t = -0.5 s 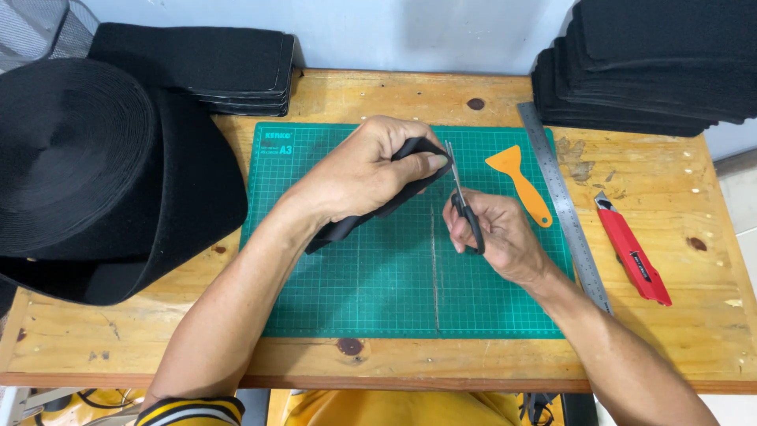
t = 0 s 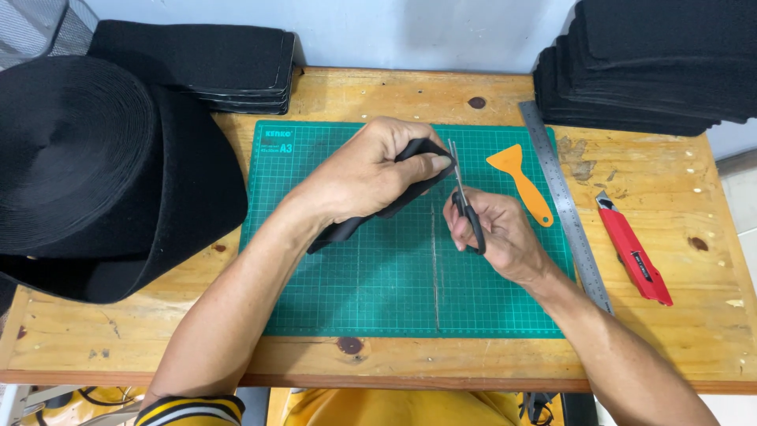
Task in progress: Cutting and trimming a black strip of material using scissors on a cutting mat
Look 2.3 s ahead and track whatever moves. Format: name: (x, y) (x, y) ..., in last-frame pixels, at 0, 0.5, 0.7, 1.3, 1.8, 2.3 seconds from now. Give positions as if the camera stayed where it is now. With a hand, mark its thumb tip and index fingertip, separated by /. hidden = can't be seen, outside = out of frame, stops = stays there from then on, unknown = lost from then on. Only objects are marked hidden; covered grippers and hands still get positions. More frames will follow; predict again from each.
folded black fabric strip: (399, 199) (397, 196) (393, 195) (387, 194) (382, 194) (381, 194)
left hand: (442, 162)/(451, 174) (436, 163)/(446, 175) (434, 162)/(442, 176) (427, 162)/(429, 178) (424, 167)/(423, 182) (422, 171)/(424, 186)

